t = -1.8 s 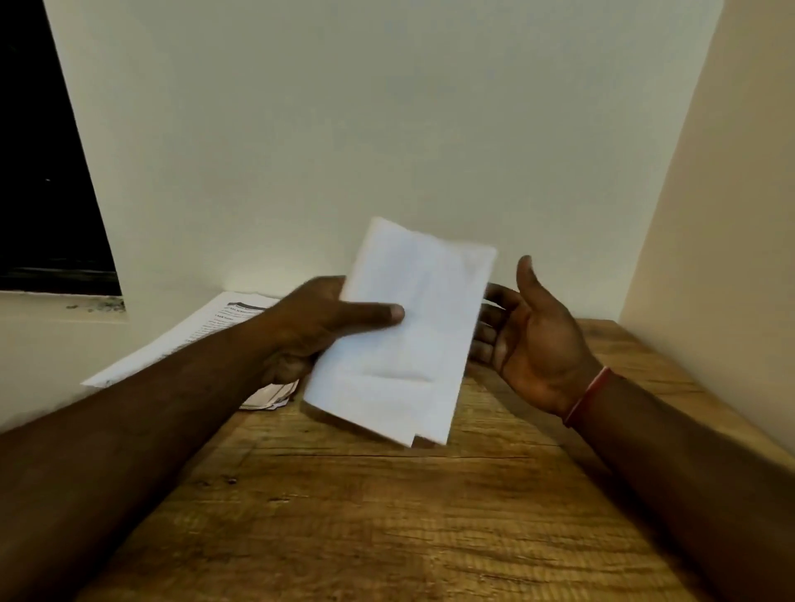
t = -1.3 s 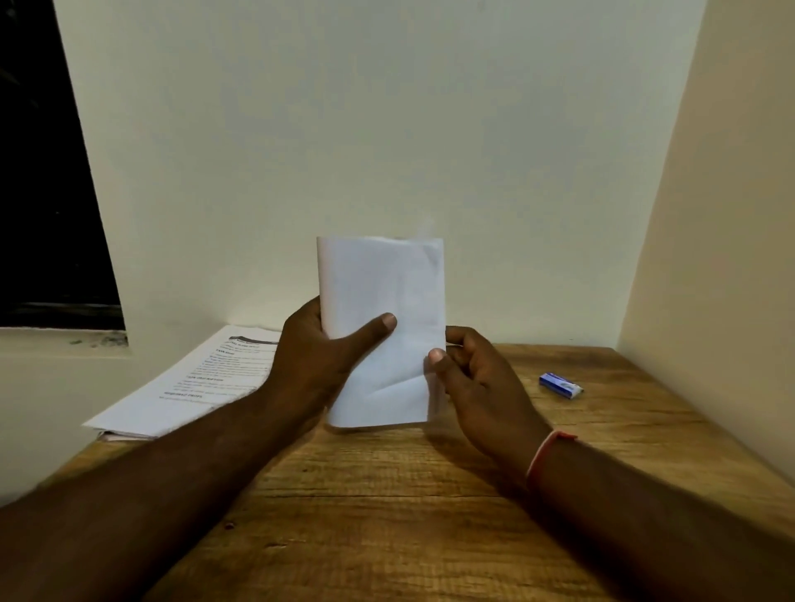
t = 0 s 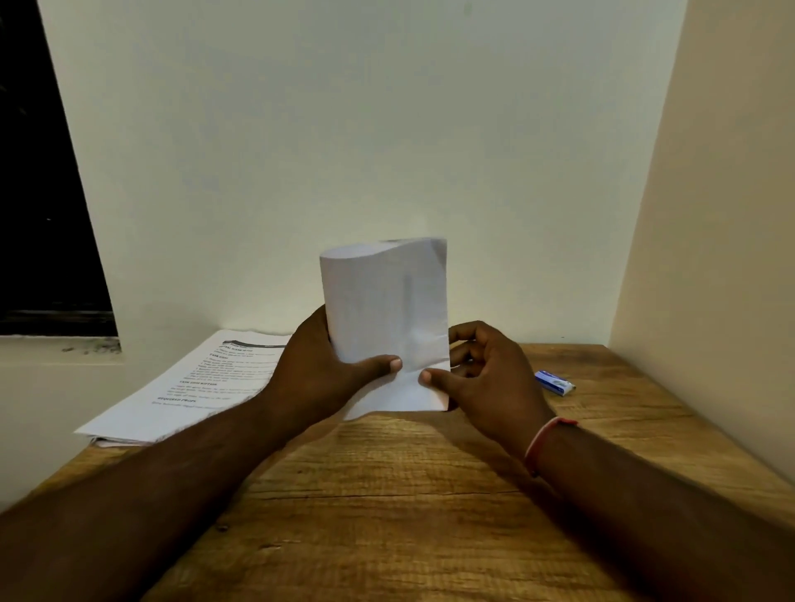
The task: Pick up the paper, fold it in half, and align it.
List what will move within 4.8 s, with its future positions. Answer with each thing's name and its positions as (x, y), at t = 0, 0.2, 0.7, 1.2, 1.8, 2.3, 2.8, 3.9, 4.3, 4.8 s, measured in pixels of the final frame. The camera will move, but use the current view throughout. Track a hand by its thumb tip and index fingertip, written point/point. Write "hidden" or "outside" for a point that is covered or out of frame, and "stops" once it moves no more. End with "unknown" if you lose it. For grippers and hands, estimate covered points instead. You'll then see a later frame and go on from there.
folded white paper sheet: (388, 325) (389, 328) (402, 334) (389, 331) (403, 366) (408, 395) (397, 359) (424, 345) (393, 309) (424, 365)
left hand: (400, 357)/(353, 306) (392, 351)/(358, 318) (404, 356)/(373, 328) (398, 354)/(365, 330) (398, 370)/(404, 357) (406, 389)/(424, 377) (400, 353)/(392, 330) (370, 331)/(346, 324) (349, 290)/(326, 278) (409, 354)/(405, 345)
right hand: (425, 375)/(442, 340) (419, 372)/(430, 354) (440, 344)/(434, 334) (429, 357)/(423, 342) (469, 310)/(442, 293) (500, 312)/(464, 285) (448, 329)/(431, 315) (445, 353)/(441, 346) (442, 340)/(484, 298) (420, 361)/(418, 343)

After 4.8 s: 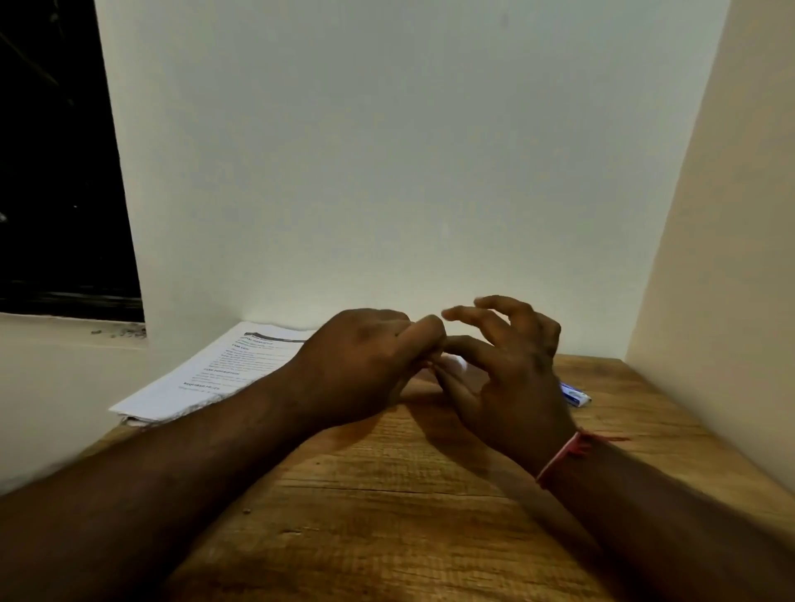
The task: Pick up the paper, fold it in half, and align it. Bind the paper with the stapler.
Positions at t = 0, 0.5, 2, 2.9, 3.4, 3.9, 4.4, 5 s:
folded white paper sheet: (445, 366) (433, 369) (434, 378) (445, 334) (437, 341) (426, 342) (382, 307) (377, 312)
small blue and silver stapler: (493, 381) (493, 381) (493, 381) (493, 381) (493, 381) (493, 381) (493, 381) (466, 393)
left hand: (431, 355)/(429, 346) (412, 346)/(410, 341) (429, 341)/(425, 338) (377, 297)/(366, 280) (392, 336)/(391, 331) (385, 348)/(386, 331) (354, 314)/(346, 305) (352, 314)/(340, 306)
right hand: (440, 362)/(440, 344) (460, 358)/(457, 355) (455, 353)/(450, 345) (513, 316)/(509, 315) (501, 309)/(515, 289) (478, 352)/(477, 329) (502, 334)/(506, 330) (483, 379)/(478, 375)

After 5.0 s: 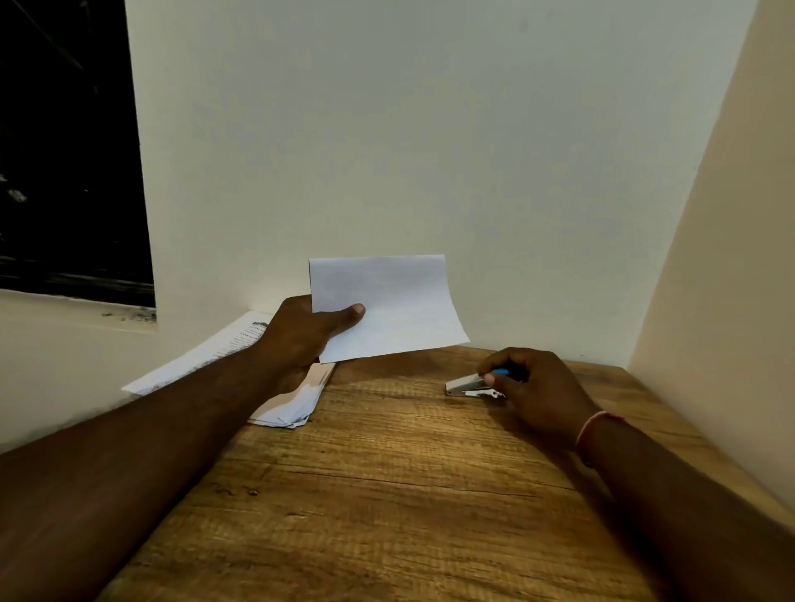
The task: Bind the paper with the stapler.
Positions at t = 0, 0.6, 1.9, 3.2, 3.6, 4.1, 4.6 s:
folded white paper sheet: (385, 307) (390, 307) (394, 307) (393, 302) (397, 301) (408, 294) (424, 289)
small blue and silver stapler: (478, 385) (461, 395) (452, 420) (414, 388) (437, 417) (418, 379) (394, 371)
left hand: (360, 308)/(349, 299) (367, 309)/(354, 300) (368, 305)/(362, 295) (367, 300)/(358, 292) (369, 299)/(361, 291) (374, 293)/(366, 285) (386, 287)/(378, 284)
right hand: (487, 378)/(482, 374) (465, 401)/(481, 372) (455, 442)/(459, 421) (469, 370)/(450, 342) (446, 420)/(431, 402) (452, 351)/(432, 377) (437, 358)/(413, 365)

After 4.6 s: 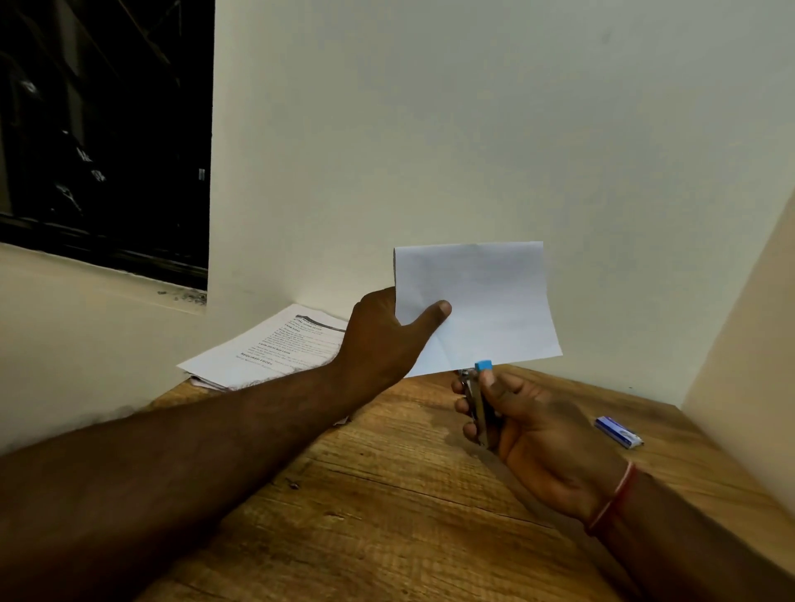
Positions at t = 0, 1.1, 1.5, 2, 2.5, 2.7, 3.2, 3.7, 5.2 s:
folded white paper sheet: (476, 307) (470, 309) (468, 309) (473, 329) (452, 388) (453, 391) (446, 384) (443, 390) (449, 363)
small blue and silver stapler: (481, 402) (550, 381) (551, 380) (557, 381) (557, 390) (555, 392) (544, 390) (534, 394) (519, 404)
left hand: (437, 301)/(428, 297) (434, 304)/(426, 302) (436, 304)/(426, 302) (446, 332)/(439, 316) (435, 341)/(428, 345) (439, 341)/(432, 351) (426, 337)/(427, 342) (426, 345)/(425, 353) (421, 314)/(413, 333)
right hand: (484, 379)/(457, 383) (549, 361)/(529, 355) (551, 360)/(529, 356) (545, 357)/(534, 356) (514, 384)/(526, 380) (513, 385)/(521, 377) (527, 366)/(506, 369) (520, 384)/(515, 373) (497, 407)/(501, 401)

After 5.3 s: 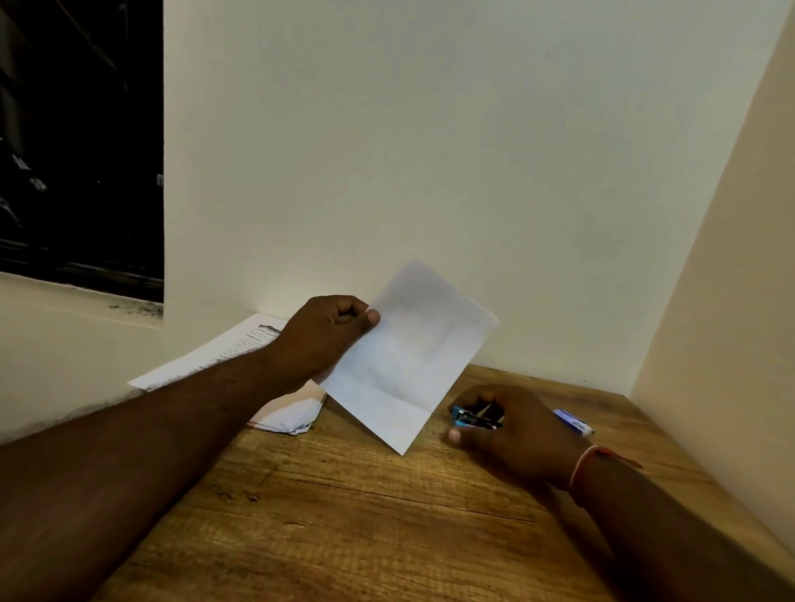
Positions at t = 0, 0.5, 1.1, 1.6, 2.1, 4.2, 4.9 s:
folded white paper sheet: (407, 356) (414, 362) (414, 410) (418, 406) (433, 348) (430, 356) (443, 366)
small blue and silver stapler: (477, 420) (485, 439) stops
left hand: (376, 310)/(371, 330) (380, 312)/(379, 322) (463, 336)/(445, 348) (445, 329)/(444, 343) (472, 336)/(462, 331) (348, 261)/(411, 323) (412, 368)/(409, 345)
right hand: (450, 431)/(456, 414) (475, 361)/(474, 345) (448, 370)/(453, 319) (465, 348)/(459, 318) (474, 341)/(474, 327) (501, 338)/(498, 342) (522, 333)/(513, 342)

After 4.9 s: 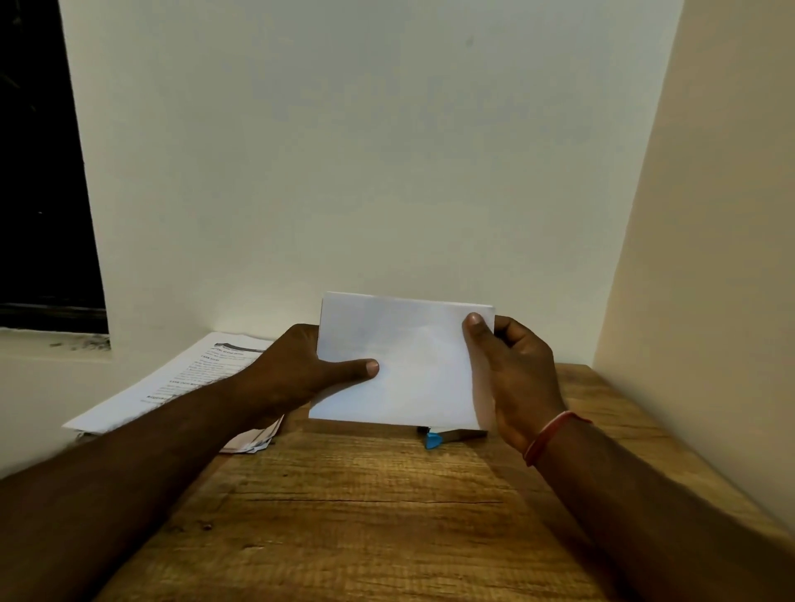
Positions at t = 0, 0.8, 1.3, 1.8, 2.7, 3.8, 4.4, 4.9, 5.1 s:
folded white paper sheet: (402, 361) (397, 330) (395, 333) (387, 327) (376, 309) (389, 315) (393, 316) (379, 308) (365, 305)
small blue and silver stapler: (452, 436) (452, 436) (452, 436) (452, 436) (422, 389) (440, 373) (444, 372) (441, 374) (432, 418)
left hand: (371, 368)/(368, 345) (360, 334)/(352, 325) (350, 325)/(326, 272) (366, 345)/(361, 335) (352, 334)/(350, 325) (366, 341)/(355, 329) (369, 344)/(359, 332) (355, 332)/(348, 324) (345, 324)/(334, 315)
right hand: (475, 319)/(469, 329) (510, 304)/(489, 326) (459, 343)/(456, 335) (455, 334)/(455, 332) (415, 378)/(414, 365) (438, 359)/(430, 356) (439, 352)/(431, 354) (430, 359)/(426, 358) (412, 430)/(415, 412)

